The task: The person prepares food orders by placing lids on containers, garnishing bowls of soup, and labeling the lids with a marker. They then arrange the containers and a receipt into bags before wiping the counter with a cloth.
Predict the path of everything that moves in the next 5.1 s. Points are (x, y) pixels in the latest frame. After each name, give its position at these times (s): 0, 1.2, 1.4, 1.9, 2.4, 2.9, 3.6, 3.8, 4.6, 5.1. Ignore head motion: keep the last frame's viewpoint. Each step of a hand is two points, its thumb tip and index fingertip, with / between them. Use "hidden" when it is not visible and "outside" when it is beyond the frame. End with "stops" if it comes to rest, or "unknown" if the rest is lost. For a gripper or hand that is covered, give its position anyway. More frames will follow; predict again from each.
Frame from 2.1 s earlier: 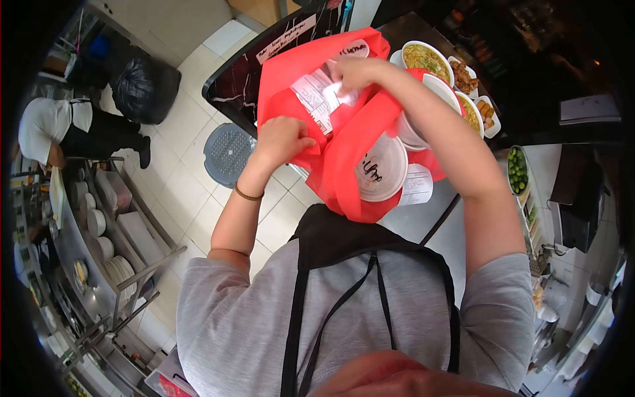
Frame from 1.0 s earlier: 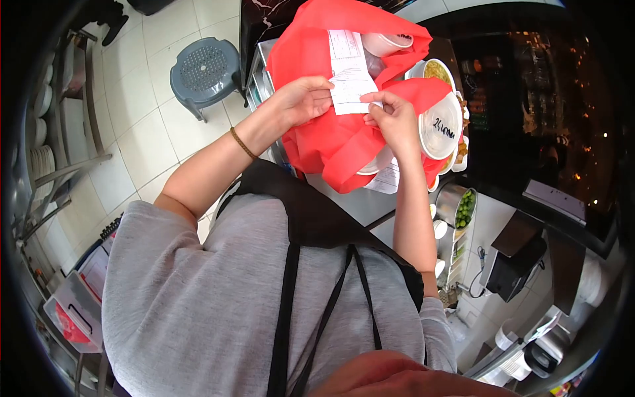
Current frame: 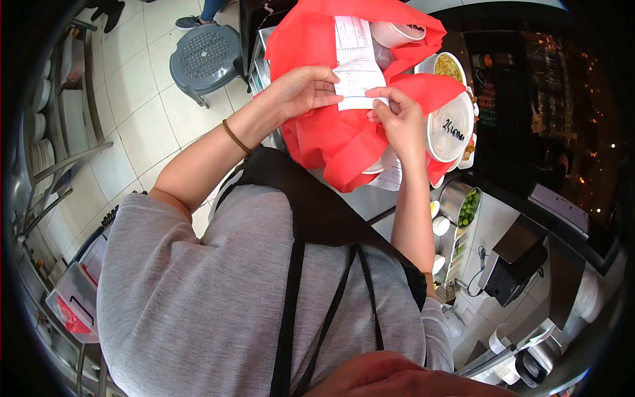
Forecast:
short white receipt: (388, 176) (388, 176) (388, 176) (388, 176) (385, 182) (381, 190) (383, 195) stops
red fabric bag with a small container: (319, 42) (319, 42) (333, 27) (370, 36) (343, 55) stops
red fabric bag with stacked containers: (372, 137) (383, 131) (393, 126) (380, 135) stops
left hand: (337, 75)/(341, 79) (319, 64)/(331, 67) (329, 81)/(332, 77) (305, 5)/outside (355, 205)/(360, 192) (376, 183)/(373, 182) (369, 199)/(365, 199) (369, 201)/(366, 201) (365, 201)/(364, 201) (362, 201)/(362, 199)
right hand: (378, 103)/(370, 97) (404, 100)/(412, 79) (417, 92)/(418, 80) (514, 163)/(515, 159) (387, 199)/(383, 194) (386, 205)/(382, 202) stops

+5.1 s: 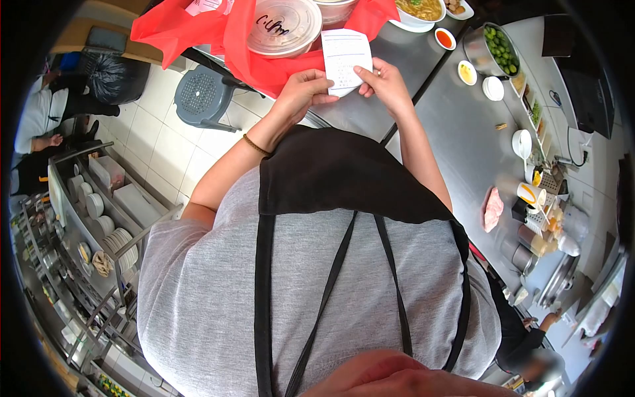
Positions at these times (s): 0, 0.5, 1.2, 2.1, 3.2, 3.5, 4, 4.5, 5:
short white receipt: (346, 61) (345, 62) (364, 59) (342, 26) (349, 42) stops
pink cloth: (492, 208) (492, 208) (492, 208) (492, 208) (492, 208) (493, 205) (507, 257) (470, 190) (497, 212)
left hand: (330, 80)/(333, 81) (325, 67)/(333, 71) (326, 91)/(333, 89) (240, 68)/(251, 62) (152, 44)/(159, 36) (88, 69)/(68, 74) (500, 308)/(492, 297) (499, 185)/(499, 176) (482, 139)/(482, 137)
right hand: (355, 68)/(355, 71) (354, 68)/(354, 71) (376, 66)/(378, 70) (363, 15)/(353, 13) (468, 104)/(468, 104) (496, 212)/(497, 213) (506, 255)/(511, 258) (472, 213)/(480, 204) (488, 217)/(501, 214)

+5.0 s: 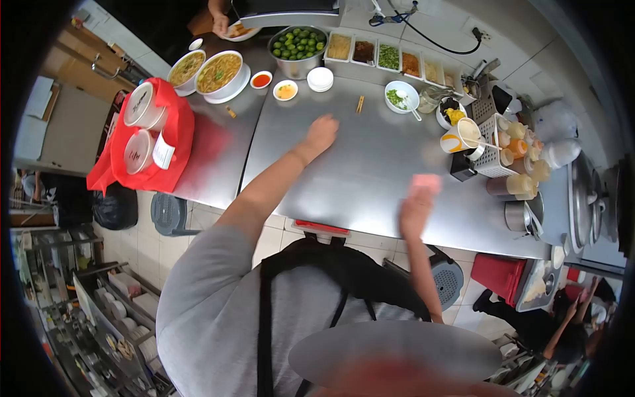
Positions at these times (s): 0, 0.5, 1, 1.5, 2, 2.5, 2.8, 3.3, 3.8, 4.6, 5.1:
pink cloth: (425, 189) (370, 117) (463, 208) (354, 97) (346, 109) (350, 106) (348, 103) (346, 83) (270, 178) (349, 156) hidden
wooden clothespin: (231, 112) (231, 112) (229, 111) (228, 117) (226, 122) (225, 127) (224, 139) (219, 157) (230, 141) (310, 130) hidden
left hand: (334, 132)/(334, 129) (356, 103)/(362, 98) (247, 113)/(246, 112) (240, 108)/(236, 107) (233, 120)/(231, 119) (227, 130)/(228, 128) (226, 142)/(226, 140) (223, 164)/(221, 161) (228, 151)/(226, 148) (301, 142)/(304, 140) (338, 117)/(342, 113)
right hand: (409, 202)/(422, 188) (359, 137)/(369, 123) (443, 202)/(457, 199) (351, 106)/(357, 93) (354, 103)/(360, 97) (355, 101)/(350, 94) (349, 91)/(341, 85) (349, 92)/(345, 84) (287, 182)/(269, 181) (348, 170)/(347, 154) (485, 248)/(486, 247)

